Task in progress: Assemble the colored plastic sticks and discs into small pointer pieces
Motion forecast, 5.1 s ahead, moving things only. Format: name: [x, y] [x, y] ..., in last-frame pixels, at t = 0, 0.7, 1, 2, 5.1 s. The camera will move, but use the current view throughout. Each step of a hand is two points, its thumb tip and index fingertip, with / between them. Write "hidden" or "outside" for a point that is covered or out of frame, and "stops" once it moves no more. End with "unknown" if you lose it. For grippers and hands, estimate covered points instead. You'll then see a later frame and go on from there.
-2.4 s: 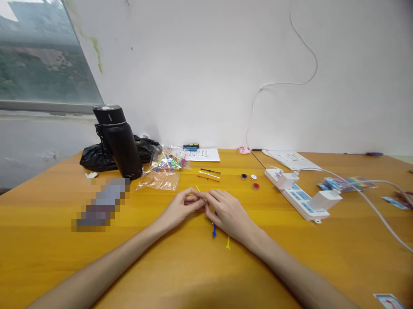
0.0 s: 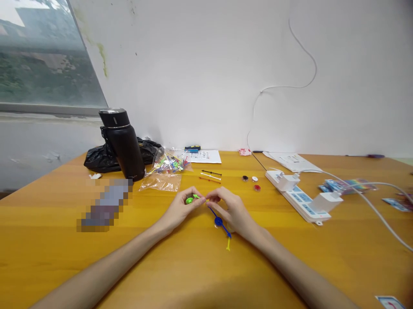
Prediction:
green plastic stick: [197, 197] [210, 177] stops
green plastic disc: [189, 200] [185, 196] [188, 200] hidden [200, 195]
left hand: [206, 198]/[202, 201] [192, 188]/[195, 188] [194, 197]/[199, 192] [197, 199]/[201, 193] [202, 196]/[199, 192]
right hand: [208, 203]/[207, 201] [224, 182]/[222, 189] [226, 179]/[224, 184] [213, 181]/[211, 168] unknown

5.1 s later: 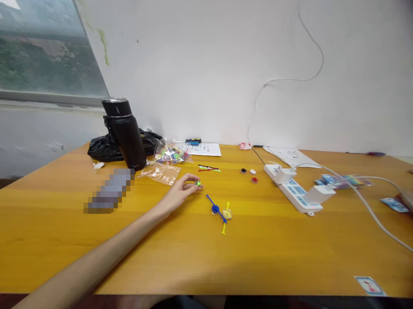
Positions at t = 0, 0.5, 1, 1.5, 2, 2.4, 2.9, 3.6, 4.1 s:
green plastic disc: [199, 183] [201, 181] [231, 172] [246, 176] stops
blue plastic stick: [216, 209] [216, 209] [216, 209] [220, 213] [202, 188] [203, 185] [203, 187] [205, 191] [207, 193]
blue plastic disc: [215, 209] [215, 209] [215, 209] [216, 208] [204, 188] [203, 185] [206, 190] stops
left hand: [201, 185]/[199, 181] [199, 180]/[201, 183] [199, 181]/[203, 186] [211, 213]/[221, 206] [205, 192]/[205, 188] [204, 190]/[203, 184] [207, 193]/[209, 194] [205, 194]/[207, 198] [206, 194]/[209, 201]

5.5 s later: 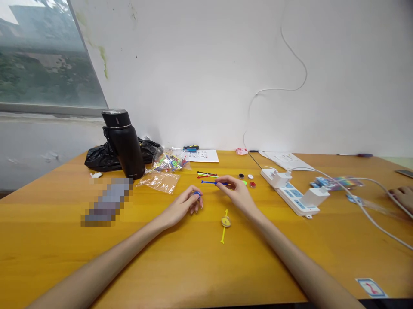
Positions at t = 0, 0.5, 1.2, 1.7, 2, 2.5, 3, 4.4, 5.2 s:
blue plastic stick: [214, 183] [210, 174] [205, 177] stops
blue plastic disc: [197, 194] [200, 198] [194, 190] [214, 181] [231, 169] [239, 166] [237, 175] [237, 180] [237, 180]
yellow plastic stick: [225, 227] [225, 227] [225, 227] [225, 227] [225, 227] [225, 227] [225, 227] [196, 199] [206, 191]
yellow plastic disc: [225, 222] [225, 222] [225, 222] [225, 222] [225, 222] [225, 222] [225, 222] [199, 195] hidden
left hand: [200, 193]/[201, 197] [204, 197]/[205, 201] [193, 185]/[200, 194] [194, 184]/[202, 193] [196, 187]/[202, 195] [197, 188]/[202, 197] [198, 191]/[203, 199] [198, 191]/[200, 190] [206, 200]/[204, 196]
right hand: [218, 184]/[215, 182] [216, 174]/[212, 174] [196, 192]/[193, 187] [213, 184]/[215, 180] [230, 172]/[232, 167] [237, 169]/[239, 165] [237, 176]/[237, 175] [209, 195]/[202, 190] [204, 194]/[206, 198]

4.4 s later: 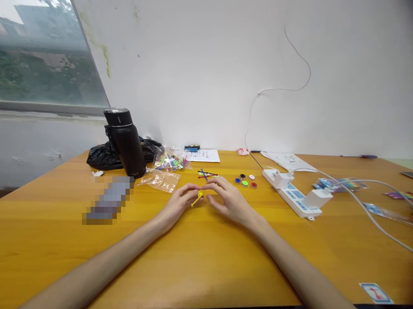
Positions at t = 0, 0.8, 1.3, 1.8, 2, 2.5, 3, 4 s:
yellow plastic stick: [197, 199] [206, 191] [206, 194] [205, 197] [206, 192] [207, 191] [207, 192] [208, 207]
left hand: [199, 191]/[201, 190] [207, 200]/[205, 196] [209, 204]/[204, 199] [209, 206]/[202, 202] [208, 205]/[202, 201] [207, 202]/[204, 201] [207, 203]/[203, 204] [197, 192]/[197, 191]
right hand: [210, 196]/[203, 190] [205, 195]/[206, 198] [205, 195]/[208, 200] [203, 197]/[208, 205] [203, 194]/[209, 204] [201, 195]/[207, 205] [200, 194]/[203, 206] [204, 192]/[200, 189]

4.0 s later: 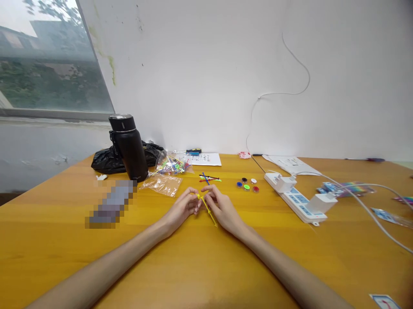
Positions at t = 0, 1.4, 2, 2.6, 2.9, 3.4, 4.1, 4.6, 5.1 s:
yellow plastic stick: [209, 211] [207, 183] stops
yellow plastic disc: [199, 197] hidden [198, 203] [211, 191] [261, 169] [264, 175] [263, 181] [262, 187] [262, 187]
left hand: [198, 196]/[198, 195] [199, 205]/[200, 195] [198, 201]/[205, 190] [199, 194]/[204, 191] [200, 196]/[204, 195] [200, 196]/[204, 197] [200, 197]/[205, 197] [201, 202]/[206, 204] [197, 206]/[204, 207]
right hand: [205, 196]/[201, 192] [219, 187]/[213, 185] [200, 209]/[195, 202] [211, 193]/[210, 190] [257, 166]/[258, 167] [260, 175]/[262, 175] [257, 181]/[259, 184] [216, 193]/[222, 201] [214, 198]/[220, 205]

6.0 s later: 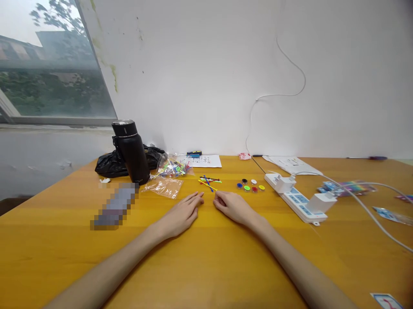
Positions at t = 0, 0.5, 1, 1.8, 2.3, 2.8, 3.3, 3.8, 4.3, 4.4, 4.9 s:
right hand: [215, 201]/[219, 205] [215, 201]/[219, 205] [215, 201]/[219, 205] [215, 201]/[220, 206] [215, 201]/[220, 205] [215, 201]/[219, 205] [217, 194]/[214, 193] [219, 191]/[220, 193] [222, 191]/[221, 191] [222, 191]/[221, 192] [236, 185]/[233, 180]

